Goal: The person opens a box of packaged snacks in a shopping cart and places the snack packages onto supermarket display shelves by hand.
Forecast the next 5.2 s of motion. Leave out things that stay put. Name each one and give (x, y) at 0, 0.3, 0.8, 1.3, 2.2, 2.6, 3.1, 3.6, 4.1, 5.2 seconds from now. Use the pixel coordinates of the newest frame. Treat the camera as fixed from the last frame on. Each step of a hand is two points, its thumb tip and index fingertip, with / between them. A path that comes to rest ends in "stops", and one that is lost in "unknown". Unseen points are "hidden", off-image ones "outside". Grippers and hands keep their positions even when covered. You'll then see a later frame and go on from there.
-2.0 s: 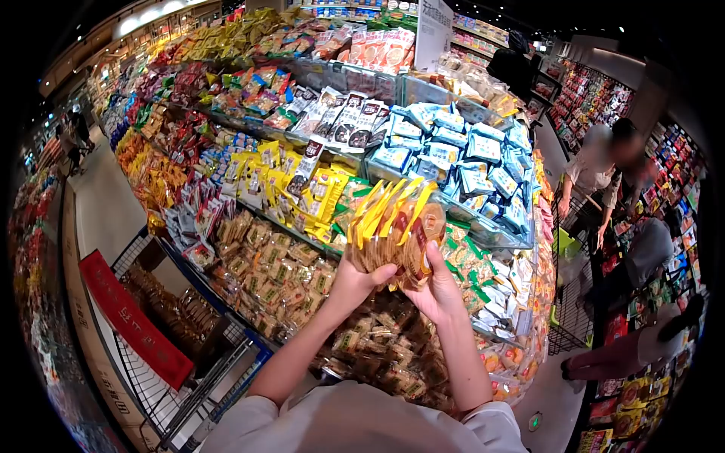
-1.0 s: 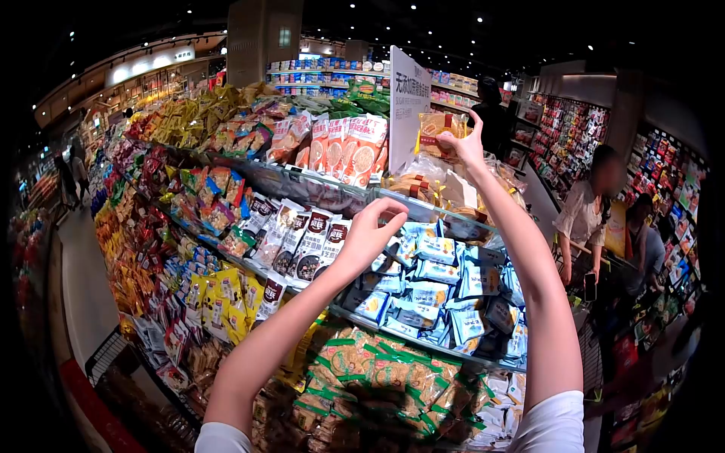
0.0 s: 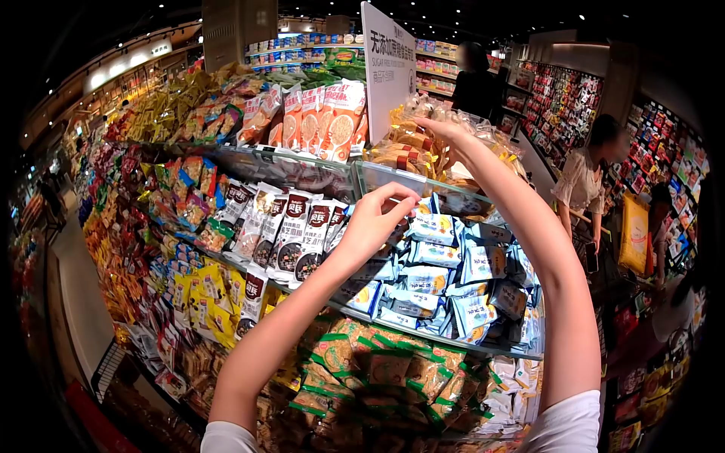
bunch of yellow-edged cracker packets: (413, 128) (410, 129) (413, 124) (410, 124) (422, 129) (416, 125) (457, 103) (479, 146) (492, 161) (484, 210)
left hand: (413, 201)/(416, 202) (411, 208)/(414, 209) (413, 198)/(417, 201) (399, 165)/(403, 167) (399, 127)/(404, 108) (402, 115)/(405, 91) (453, 125)/(438, 62) (478, 159)/(463, 128) (485, 172)/(479, 132) unknown
right hand: (409, 121)/(428, 128) (405, 121)/(411, 124) (418, 140)/(414, 108) (411, 143)/(409, 105) (413, 133)/(417, 104) (419, 145)/(409, 105) (461, 129)/(449, 75) (495, 129)/(471, 108) (489, 158)/(487, 135) unknown

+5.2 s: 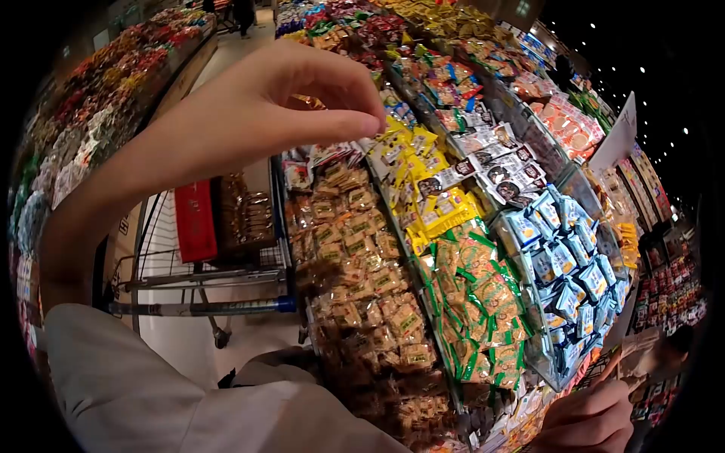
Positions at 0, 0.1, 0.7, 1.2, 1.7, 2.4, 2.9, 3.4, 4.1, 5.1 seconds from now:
bunch of yellow-edged cracker packets: hidden hidden hidden (260, 209) (257, 211) (257, 205) (253, 157) (318, 151) (507, 292) (673, 204)
cardboard snack box with red lid: (197, 221) (197, 221) (197, 176) (199, 181) (198, 175) (193, 174) (190, 177) (194, 168) stops
left hand: (367, 131)/(371, 135) (252, 150)/(260, 147) (262, 206)/(258, 179) (261, 217)/(264, 184) (257, 214)/(270, 180) (256, 210)/(264, 175) (255, 158)/(257, 134) (285, 103)/(304, 118) (453, 325)/(563, 221) (663, 219)/(682, 168)
right hand: outside outside (227, 174)/(229, 163) (251, 211)/(254, 208) (256, 224)/(256, 216) (256, 216)/(259, 216) (262, 166)/(268, 171) (359, 155)/(323, 146) (465, 320)/(541, 246) (685, 203)/(666, 200)

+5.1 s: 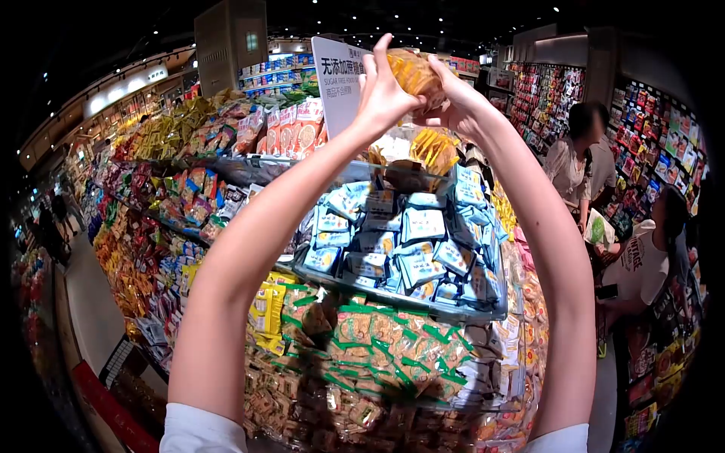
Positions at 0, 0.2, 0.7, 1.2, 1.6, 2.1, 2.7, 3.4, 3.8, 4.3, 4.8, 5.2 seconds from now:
bunch of yellow-edged cracker packets: (412, 79) (423, 110) (420, 147) (424, 148) (432, 154) (423, 155) stops
cardboard snack box with red lid: (111, 410) (111, 410) (111, 410) (111, 410) (111, 410) (111, 410) (111, 410) (111, 410) (133, 424) stops
left hand: (423, 101)/(390, 36) (431, 132)/(416, 73) (425, 161)/(423, 135) (429, 121)/(416, 119) (435, 138)/(427, 141) (436, 139)/(409, 122) (428, 109)/(410, 113) (109, 370)/(119, 370) (191, 416)/(182, 411) (204, 434)/(182, 411) (196, 432)/(185, 410) (196, 423)/(183, 407)
right hand: (429, 56)/(412, 81) (427, 91)/(415, 105) (428, 130)/(451, 125) (439, 128)/(451, 128) (440, 148)/(449, 149) (428, 155)/(438, 147) (443, 143)/(455, 131) (170, 442)/(174, 433) (182, 441)/(187, 439) (180, 423)/(185, 427) (209, 445)/(205, 441) (204, 440)/(205, 438)

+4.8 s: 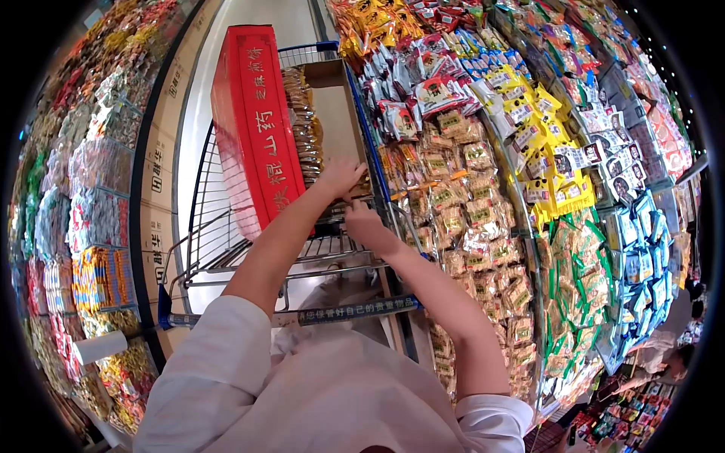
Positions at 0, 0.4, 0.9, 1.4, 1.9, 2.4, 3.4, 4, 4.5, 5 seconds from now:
bunch of yellow-edged cracker packets: (356, 190) (355, 186) (350, 174) (382, 109) (558, 256) (625, 354) hidden hidden (683, 217) (680, 225)
cardboard snack box with red lid: (261, 130) (263, 133) (261, 129) (266, 142) (282, 167) (282, 167) (282, 167) (282, 167) hidden hidden
left hand: (346, 196)/(362, 166) (353, 186)/(357, 160) (359, 176)/(341, 148) (384, 101)/(375, 84) (526, 206)/(502, 137) (526, 326)/(605, 223) unknown
right hand: (350, 221)/(350, 214) (351, 212)/(354, 211) (349, 210)/(353, 208) (423, 124)/(420, 118) (541, 261)/(562, 181) (572, 357)/(660, 298) unknown

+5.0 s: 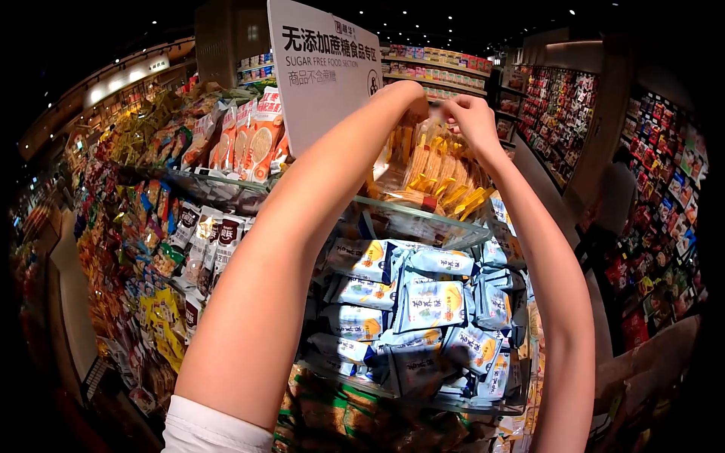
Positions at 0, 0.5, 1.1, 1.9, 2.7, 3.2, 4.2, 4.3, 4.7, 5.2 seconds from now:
left hand: (417, 123)/(405, 126) (419, 131)/(411, 131) (420, 94)/(405, 97) (410, 158)/(390, 131) (417, 149)/(420, 120) (416, 146)/(417, 107) (387, 106)/(383, 84) (358, 91)/(359, 77) (60, 368)/(66, 325) (109, 449)/(110, 447)
right hand: (446, 103)/(446, 110) (466, 116)/(465, 124) (426, 126)/(429, 117) (427, 138)/(418, 117) (429, 126)/(435, 126) (428, 142)/(427, 120) (523, 140)/(526, 142) (532, 156)/(529, 157) (89, 406)/(103, 359) unknown

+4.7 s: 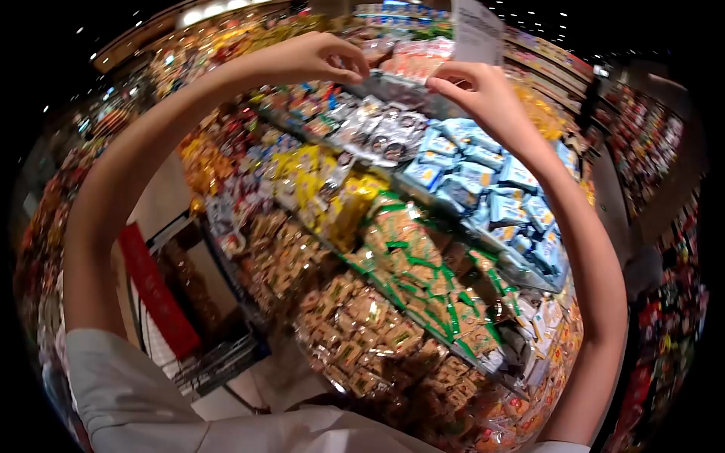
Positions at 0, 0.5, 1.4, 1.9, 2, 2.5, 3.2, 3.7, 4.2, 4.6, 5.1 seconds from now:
bunch of yellow-edged cracker packets: hidden hidden (193, 315) (193, 318) (195, 318) (199, 318) (197, 307) (182, 287) (229, 269) (418, 309) (540, 71)
cardboard snack box with red lid: (156, 292) (156, 292) (126, 298) (121, 299) (121, 299) (124, 299) (125, 295) (131, 287) (140, 273) stops
left hand: (363, 82)/(366, 75) (179, 270)/(180, 270) (157, 331)/(152, 332) (152, 330)/(146, 332) (151, 330)/(146, 331) (155, 326)/(150, 330) (162, 329)/(158, 329) (171, 323)/(168, 317) (208, 301)/(219, 221) (369, 360)/(397, 233) (483, 71)/(484, 60)
right hand: (435, 82)/(436, 80) (210, 295)/(215, 289) (197, 330)/(183, 311) (202, 337)/(178, 316) (204, 337)/(177, 318) (207, 334)/(179, 317) (212, 323)/(182, 312) (178, 294)/(187, 253) (217, 279)/(263, 202) (397, 375)/(478, 253) (558, 107)/(530, 40)

